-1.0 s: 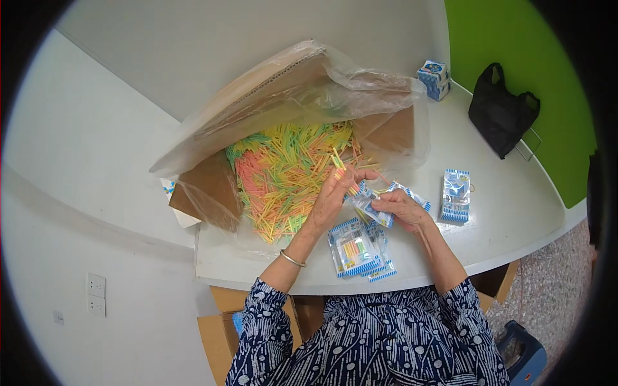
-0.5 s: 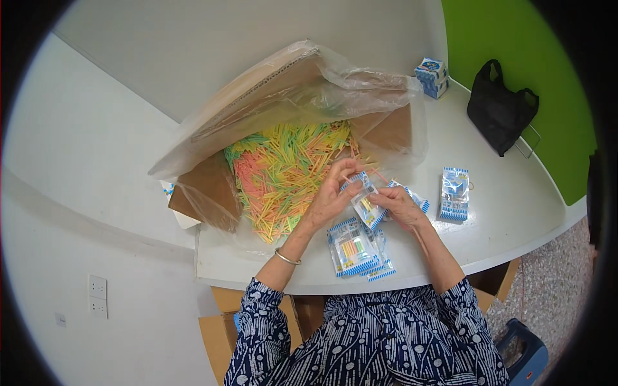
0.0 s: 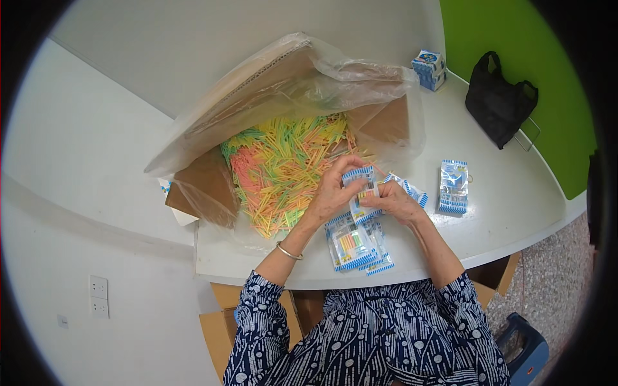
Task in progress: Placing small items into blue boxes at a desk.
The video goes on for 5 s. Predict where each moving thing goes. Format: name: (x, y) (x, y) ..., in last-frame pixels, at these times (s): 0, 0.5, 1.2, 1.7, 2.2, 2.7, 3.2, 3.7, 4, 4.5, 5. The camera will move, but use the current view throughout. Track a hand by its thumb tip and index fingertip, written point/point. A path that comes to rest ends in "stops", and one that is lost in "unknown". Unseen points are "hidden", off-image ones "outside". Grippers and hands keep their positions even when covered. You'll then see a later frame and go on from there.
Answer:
clear packet with blue striped edges: (362, 194) (386, 171) (373, 186) (367, 196) (364, 200) (365, 198) (367, 190) (354, 206) (349, 235) (351, 237) (367, 247)
few yellow and orange sticks: hidden hidden hidden (347, 162) (354, 175) hidden hidden hidden hidden hidden hidden
left hand: (365, 181)/(364, 163) (334, 198)/(341, 190) (329, 196)/(338, 187) (345, 156)/(343, 143) (347, 165)/(350, 162) (352, 177)/(353, 172) (351, 172)/(352, 158) (352, 196)/(350, 179) (344, 232)/(335, 209) (350, 249)/(333, 232) (369, 261)/(361, 236)
right hand: (362, 201)/(359, 202) (385, 178)/(380, 179) (373, 188)/(369, 190) (367, 199)/(367, 205) (368, 203)/(364, 202) (366, 204)/(362, 204) (368, 194)/(362, 201) (356, 214)/(362, 219) (378, 229)/(389, 227) (361, 240)/(377, 215) (371, 253)/(380, 224)

